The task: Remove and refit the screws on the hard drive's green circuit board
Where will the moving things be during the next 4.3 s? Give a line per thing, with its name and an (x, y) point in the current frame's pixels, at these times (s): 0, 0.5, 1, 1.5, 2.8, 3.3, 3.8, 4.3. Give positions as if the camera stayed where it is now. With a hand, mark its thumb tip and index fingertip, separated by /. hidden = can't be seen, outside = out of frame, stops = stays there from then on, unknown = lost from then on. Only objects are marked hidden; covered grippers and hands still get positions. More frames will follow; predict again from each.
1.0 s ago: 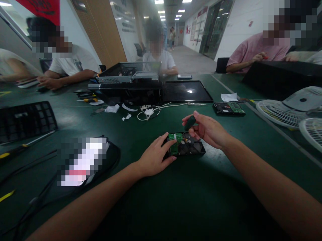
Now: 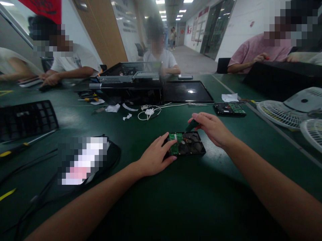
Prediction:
green-handled screwdriver: (191, 126) (193, 126) (191, 127) (192, 127) (195, 125) (203, 115) (215, 145) (213, 150)
left hand: (175, 158)/(177, 140) (175, 157)/(177, 140) (175, 158)/(177, 140) (175, 158)/(177, 140) (175, 158)/(177, 140) (175, 158)/(175, 141) (177, 159)/(172, 134) (191, 161)/(188, 127)
right hand: (192, 113)/(193, 122) (194, 115)/(190, 113) (192, 117)/(194, 122) (193, 117)/(193, 122) (187, 124)/(189, 120) (200, 115)/(203, 112) (213, 146)/(213, 139) (211, 151)/(210, 145)

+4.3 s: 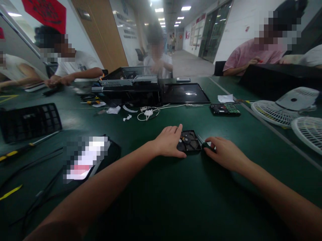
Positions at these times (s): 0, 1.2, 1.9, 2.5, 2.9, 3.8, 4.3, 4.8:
black hard drive: (185, 142) (209, 143) (258, 124) (258, 126) (243, 118) (190, 138) (181, 140) (185, 140)
green circuit board: hidden hidden (246, 118) (229, 128) stops
green-handled screwdriver: (205, 145) (215, 167) (195, 160) (186, 150) (187, 150) (171, 128) (197, 146) (265, 128)
left hand: (186, 156)/(184, 125) (197, 153)/(217, 121) (205, 179)/(204, 161) (198, 161)/(192, 151) (198, 160)/(193, 150) (179, 125)/(175, 120) (212, 167)/(211, 139) (186, 157)/(172, 124)
right hand: (205, 147)/(205, 142) (219, 130)/(198, 138) (272, 117)/(254, 115) (267, 121)/(256, 120) (257, 114)/(240, 110) (204, 135)/(196, 145) (200, 149)/(195, 140) (256, 130)/(260, 132)

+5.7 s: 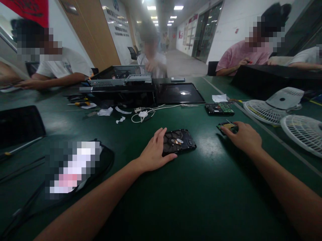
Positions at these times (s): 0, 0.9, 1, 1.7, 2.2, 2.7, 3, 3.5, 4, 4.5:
green circuit board: (226, 127) (231, 122) (232, 121) (216, 124) (195, 127) (188, 130) (189, 131) (187, 134) (186, 138) (186, 139)
green-handled screwdriver: (233, 129) (241, 126) (242, 126) (235, 135) (218, 133) (210, 131) (209, 134) (209, 137) (208, 139) (207, 139)
left hand: (174, 155)/(166, 128) (175, 154)/(166, 129) (175, 155)/(167, 129) (171, 160)/(168, 129) (185, 126)/(182, 125) (190, 127)/(188, 117) (193, 129)/(190, 121) (188, 138)/(188, 134) (187, 137)/(188, 130) (187, 139)/(189, 130)
right hand: (224, 126)/(234, 124) (236, 123)/(241, 126) (238, 122)/(242, 125) (225, 123)/(229, 127) (203, 130)/(204, 136) (198, 130)/(198, 130) (194, 138)/(198, 135) (196, 138)/(195, 137) (195, 143)/(195, 141) (194, 145)/(195, 142)

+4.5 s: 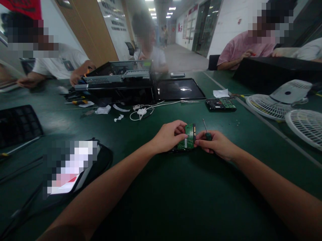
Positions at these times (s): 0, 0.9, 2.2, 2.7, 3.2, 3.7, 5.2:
black hard drive: (178, 147) (180, 144) (178, 141) (178, 142) (181, 142) (182, 143) (187, 149)
green circuit board: (186, 137) (185, 139) (185, 140) (185, 140) (187, 140) (187, 141) (191, 151)
green-handled screwdriver: (208, 137) (205, 137) (202, 138) (202, 138) (205, 136) (230, 125) (213, 134)
left hand: (187, 136)/(189, 128) (185, 136)/(186, 128) (185, 142)/(184, 131) (181, 147)/(187, 138) (181, 147)/(188, 138) (183, 144)/(188, 135) (182, 161)/(197, 150)
right hand: (194, 143)/(195, 140) (191, 141)/(193, 138) (189, 140)/(191, 135) (190, 141)/(190, 135) (195, 136)/(193, 135) (226, 124)/(226, 124) (201, 136)/(201, 137)

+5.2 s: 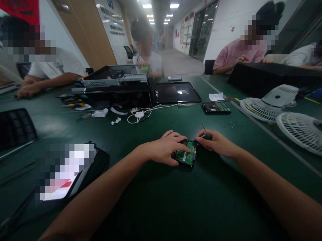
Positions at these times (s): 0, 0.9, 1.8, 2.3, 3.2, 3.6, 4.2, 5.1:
black hard drive: (182, 151) (182, 149) (182, 135) stops
green circuit board: (187, 153) (187, 153) (192, 142) stops
green-handled screwdriver: (207, 137) (204, 136) (213, 123) (216, 124) (215, 127) (214, 127) (211, 127) (210, 125)
left hand: (178, 163)/(192, 152) (176, 160)/(192, 150) (190, 155)/(194, 147) (185, 156)/(194, 147) stops
right hand: (196, 138)/(196, 139) (193, 137)/(193, 140) (210, 123)/(215, 118) (214, 119)/(217, 120) (209, 123)/(212, 123) (209, 124)/(211, 123) (210, 122)/(207, 120) (205, 129)/(213, 115)

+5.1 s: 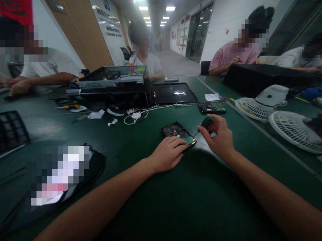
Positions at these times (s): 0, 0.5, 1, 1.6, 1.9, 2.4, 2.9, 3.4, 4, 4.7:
right hand: (200, 128)/(207, 115) (201, 127)/(210, 113) (202, 128)/(210, 112) (201, 129)/(210, 115) (201, 129)/(209, 115) (201, 128)/(210, 114) (200, 129)/(209, 115) (203, 128)/(209, 115) (202, 130)/(210, 118) (200, 128)/(214, 118)

